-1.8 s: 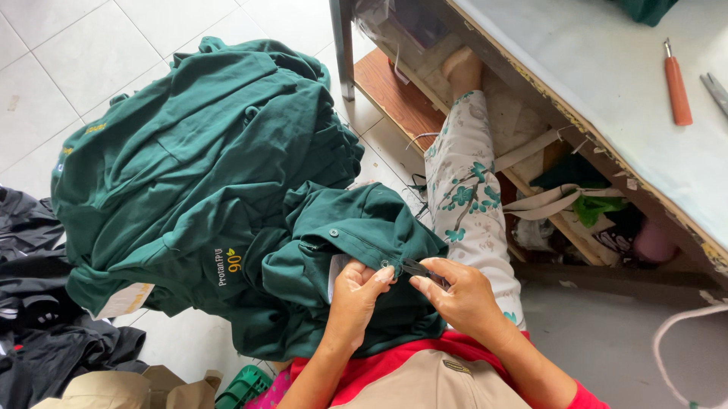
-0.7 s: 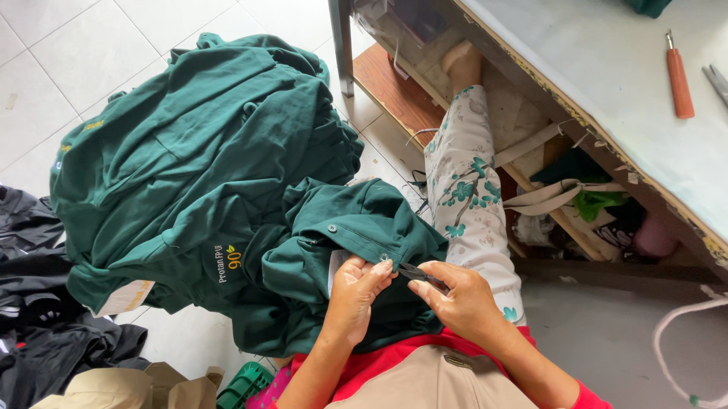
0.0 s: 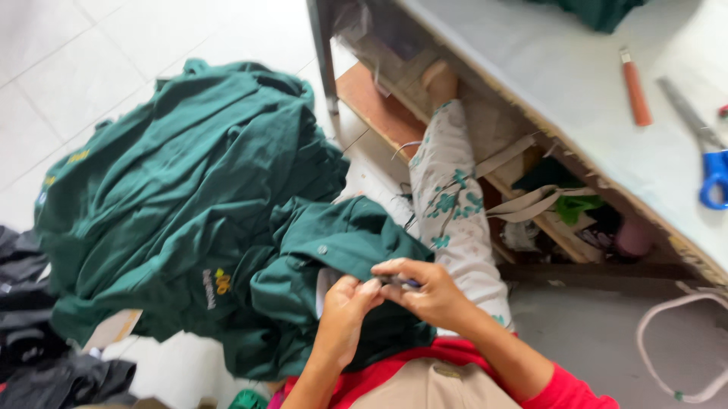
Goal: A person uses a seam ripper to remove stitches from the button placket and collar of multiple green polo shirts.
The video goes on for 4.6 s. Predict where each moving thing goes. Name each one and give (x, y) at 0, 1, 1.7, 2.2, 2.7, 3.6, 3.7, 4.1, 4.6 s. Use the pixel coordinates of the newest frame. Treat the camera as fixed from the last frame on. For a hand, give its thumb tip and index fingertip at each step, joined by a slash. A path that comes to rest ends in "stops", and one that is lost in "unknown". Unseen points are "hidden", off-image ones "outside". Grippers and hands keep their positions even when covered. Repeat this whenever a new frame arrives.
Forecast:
green polo shirt: (341, 259) (342, 255) (341, 254) (343, 254) (340, 253) (347, 252) (346, 253) (352, 245) (353, 242)
black thread snips: (397, 282) (398, 259) (401, 238) (423, 180) (396, 266) (402, 268) (401, 268) (406, 253) (403, 244)
left hand: (376, 282)/(378, 285) (371, 280)/(370, 272) (366, 280)/(367, 278) (363, 279)/(361, 274) (361, 276)/(358, 272) (367, 277)/(364, 281) (368, 276)/(366, 279) (371, 264)/(351, 251) (377, 270)/(371, 243)
right hand: (382, 289)/(375, 272) (382, 264)/(403, 280) (384, 242)/(397, 262) (411, 182)/(401, 164) (380, 272)/(393, 279) (386, 271)/(394, 280) (387, 271)/(394, 280) (392, 256)/(398, 266) (387, 252)/(395, 265)

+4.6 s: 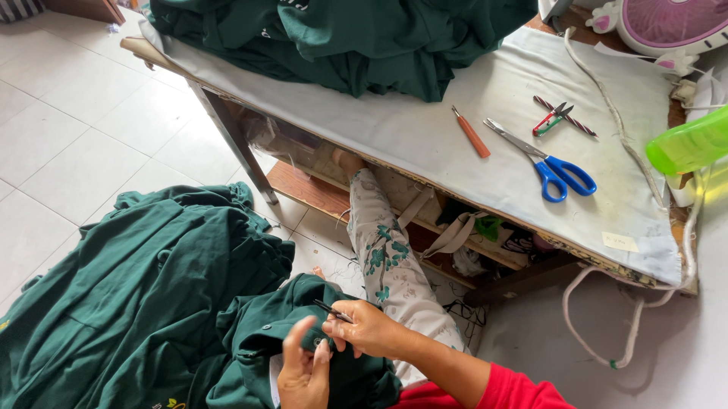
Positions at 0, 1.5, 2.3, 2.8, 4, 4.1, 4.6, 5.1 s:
green polo shirt: (293, 325) (281, 339) (284, 342) (286, 340) stops
black thread snips: (336, 312) (341, 343) (333, 331) (336, 337) (334, 342) (332, 338) (336, 324) (348, 349)
left hand: (323, 344)/(311, 320) (303, 344)/(303, 339) (301, 352)/(305, 346) (299, 358)/(287, 344) (311, 364)/(296, 340) (311, 364)/(297, 341) (310, 357)/(309, 349) (305, 355)/(300, 345)
right hand: (322, 324)/(333, 334) (340, 352)/(339, 337) (316, 346)/(311, 330) (317, 347)/(320, 353) (322, 350)/(326, 353) (320, 353)/(322, 353) (325, 344)/(328, 350) (343, 358)/(348, 358)

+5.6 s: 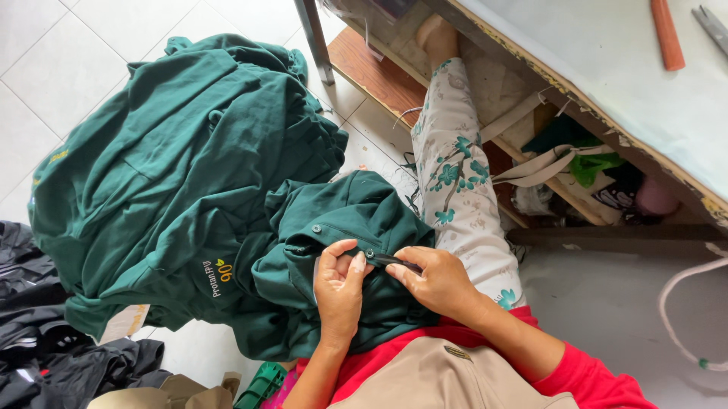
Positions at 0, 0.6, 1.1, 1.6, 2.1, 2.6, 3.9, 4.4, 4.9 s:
black thread snips: (395, 261) (395, 259) (391, 258) (393, 250) (397, 227) (407, 261) (400, 260) (398, 261) (409, 250)
left hand: (359, 256)/(356, 243) (366, 260)/(359, 243) (369, 264)/(363, 246) (368, 268)/(347, 235) (368, 265)/(373, 248) (368, 264)/(373, 242) (368, 265)/(369, 240) (368, 263)/(366, 241) (365, 263)/(342, 231)
right hand: (391, 268)/(402, 273) (390, 266)/(403, 269) (393, 264)/(411, 270) (376, 254)/(381, 257) (382, 244)/(394, 252) (403, 269)/(411, 275) (397, 264)/(406, 278) (393, 266)/(410, 273) (387, 260)/(389, 246)

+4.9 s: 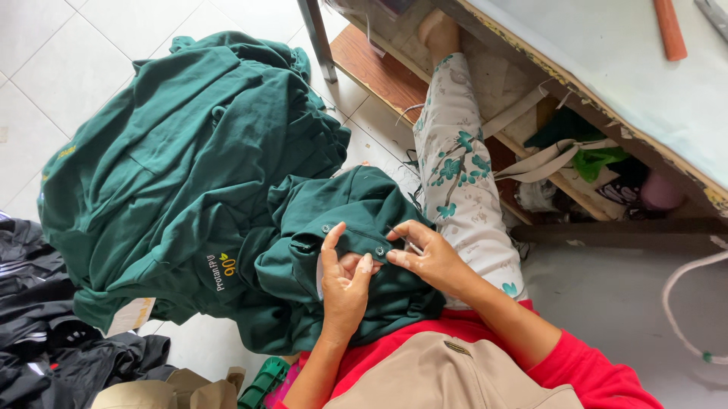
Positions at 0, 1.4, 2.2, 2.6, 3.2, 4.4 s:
green polo shirt: (353, 239) (350, 235) (350, 240) (341, 227) (344, 223) (337, 226)
black thread snips: (411, 244) (386, 223) (369, 236) (424, 274) (469, 232) (473, 216)
left hand: (366, 257)/(343, 226) (371, 269)/(367, 264) (303, 231)/(322, 247) (339, 250)/(343, 251) (401, 241)/(407, 235) (387, 230)/(396, 230)
right hand: (388, 254)/(391, 240) (369, 234)/(365, 232) (364, 238)/(358, 244) (395, 277)/(393, 286) (443, 245)/(439, 255) (446, 233)/(441, 247)

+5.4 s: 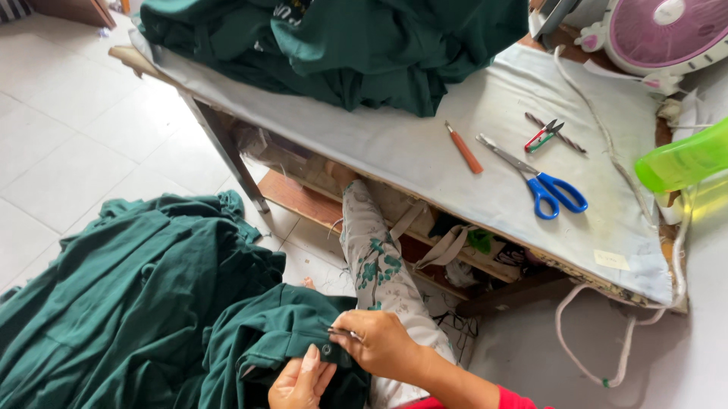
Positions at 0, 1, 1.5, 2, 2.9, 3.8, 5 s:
green polo shirt: (284, 347) (270, 366) (271, 366) (272, 365) (286, 360) (286, 366) outside
black thread snips: (346, 334) (363, 353) (353, 353) (353, 338) (353, 299) (388, 315) hidden
left hand: (316, 348)/(323, 345) (309, 350)/(320, 356) (316, 353)/(323, 371) (306, 358)/(317, 364) (253, 370)/(260, 354) (321, 373)/(339, 385) unknown
right hand: (332, 336)/(336, 334) (350, 364)/(366, 365) (348, 363)/(357, 352) (338, 355)/(336, 336) (338, 314)/(335, 315) (373, 330)/(386, 333) (462, 264)/(457, 250)

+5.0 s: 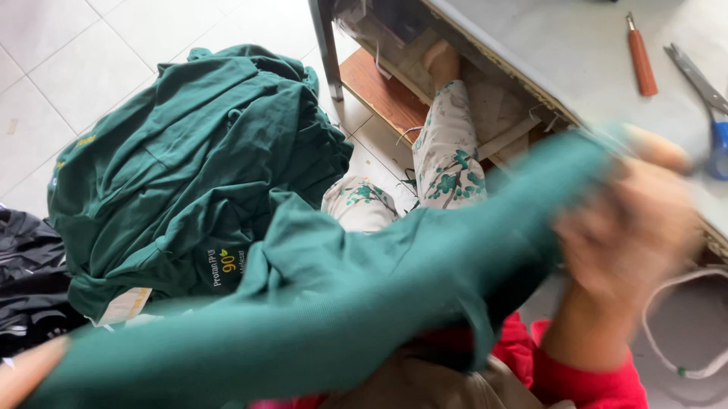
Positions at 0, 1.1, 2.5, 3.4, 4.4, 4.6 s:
green polo shirt: (353, 301) (345, 289) (360, 285) (369, 279) (378, 293) (378, 292)
black thread snips: hidden (392, 191) (373, 190) (425, 256) (405, 277) (421, 247)
right hand: (615, 192)/(617, 173) (378, 194)/(377, 180) (364, 199)/(368, 205) (407, 251)/(404, 244) (398, 288)/(398, 271) (416, 257)/(417, 244)

